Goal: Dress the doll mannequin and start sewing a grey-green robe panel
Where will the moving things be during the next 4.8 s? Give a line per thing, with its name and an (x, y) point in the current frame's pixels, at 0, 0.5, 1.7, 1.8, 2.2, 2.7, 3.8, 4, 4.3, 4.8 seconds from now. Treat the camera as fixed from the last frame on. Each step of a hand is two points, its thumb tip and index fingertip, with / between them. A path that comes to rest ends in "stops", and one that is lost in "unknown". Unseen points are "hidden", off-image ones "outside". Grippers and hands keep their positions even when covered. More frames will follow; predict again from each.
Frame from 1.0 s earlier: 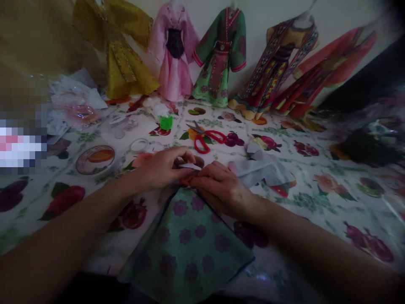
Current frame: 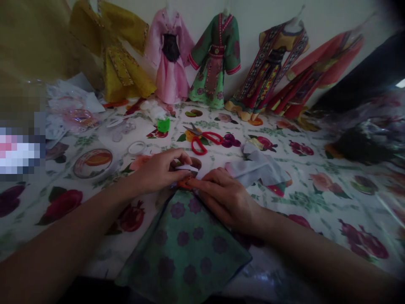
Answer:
doll mannequin in green and navy skirt with orange bodice: (182, 217) (182, 216) (192, 229) (193, 233) (195, 254) hidden (183, 154) (188, 154) (198, 154) (193, 156)
left hand: (193, 171)/(191, 166) (195, 174)/(190, 167) (191, 160)/(184, 149) (191, 159)/(185, 146) (209, 184)/(209, 139) unknown
right hand: (202, 195)/(186, 185) (201, 198)/(184, 188) (199, 212)/(182, 182) (199, 221)/(181, 196) (209, 244)/(190, 212) unknown

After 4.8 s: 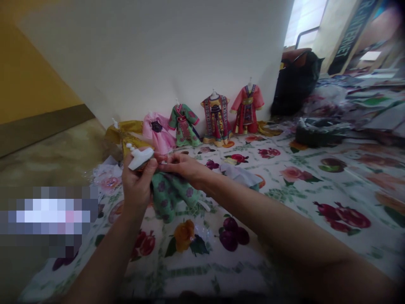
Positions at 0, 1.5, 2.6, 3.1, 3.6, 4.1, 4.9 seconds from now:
doll mannequin in green and navy skirt with orange bodice: (163, 185) (156, 186) (158, 193) (156, 195) (157, 198) (160, 202) (180, 206)
right hand: (156, 168)/(170, 167) (152, 171)/(157, 173) (153, 174)/(160, 176) (151, 179)/(162, 168) (151, 185)/(159, 170) (153, 165)/(163, 164) (159, 142)/(166, 152)

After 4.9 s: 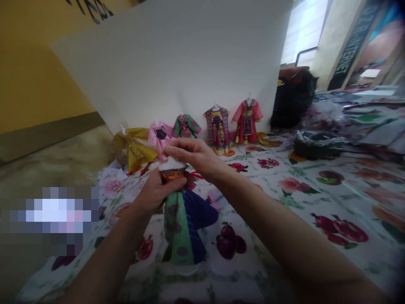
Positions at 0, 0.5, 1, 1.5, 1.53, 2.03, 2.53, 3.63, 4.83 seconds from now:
doll mannequin in green and navy skirt with orange bodice: (179, 208) (181, 203) (189, 193) (183, 189) (183, 189) (181, 190) (183, 192) (183, 187) (179, 192)
left hand: (187, 178)/(187, 179) (176, 164)/(189, 162) (190, 174)/(185, 156) (172, 161)/(172, 156) (171, 160)/(171, 155) (167, 156)/(171, 157) (185, 173)/(181, 163) (166, 162)/(171, 160) (173, 167)/(179, 159)
right hand: (163, 149)/(169, 158) (170, 145)/(168, 154) (182, 136)/(172, 137) (174, 155)/(168, 146) (174, 155)/(168, 146) (169, 153)/(171, 152) (166, 149)/(177, 155) (168, 148)/(178, 155) (165, 150)/(168, 157)

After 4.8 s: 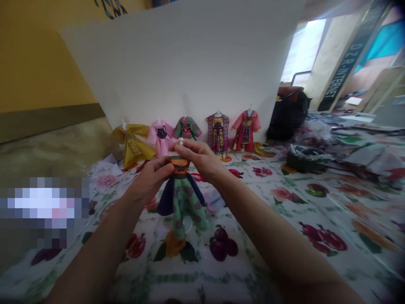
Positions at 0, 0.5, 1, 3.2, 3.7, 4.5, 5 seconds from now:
doll mannequin in green and navy skirt with orange bodice: (182, 190) (183, 189) (181, 190) (145, 202) (149, 203) (165, 183) (170, 184)
right hand: (173, 147)/(174, 155) (176, 147)/(171, 150) (173, 146)/(169, 151) (154, 168)/(155, 169) (162, 162)/(163, 167) (162, 155)/(164, 154) (168, 153)/(167, 151)

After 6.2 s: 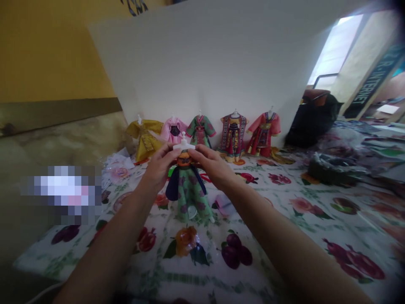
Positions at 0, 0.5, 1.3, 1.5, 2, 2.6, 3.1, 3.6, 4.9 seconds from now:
doll mannequin in green and navy skirt with orange bodice: (186, 183) (187, 180) (183, 180) (183, 180) (182, 178) (181, 180) (180, 178) (181, 176) (177, 184)
left hand: (183, 149)/(182, 148) (184, 157)/(184, 151) (177, 148)/(181, 147) (176, 147)/(178, 148) (178, 157)/(179, 155) (174, 158)/(178, 157) (174, 159)/(175, 158) (182, 169)/(182, 160) (181, 167)/(182, 161)
right hand: (188, 150)/(189, 155) (190, 149)/(191, 151) (189, 151)/(186, 145) (187, 150)/(184, 145) (179, 162)/(181, 156) (180, 161)/(180, 155) (177, 166)/(178, 158) (184, 181)/(181, 167) (165, 148)/(168, 152)

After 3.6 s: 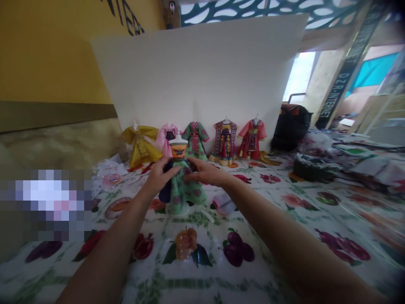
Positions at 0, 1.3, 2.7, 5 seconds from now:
left hand: (181, 168)/(180, 160) (180, 163)/(181, 159) (180, 163)/(182, 159) (150, 154)/(158, 158)
right hand: (184, 179)/(180, 165) (167, 144)/(169, 149) (171, 139)/(173, 145) unknown

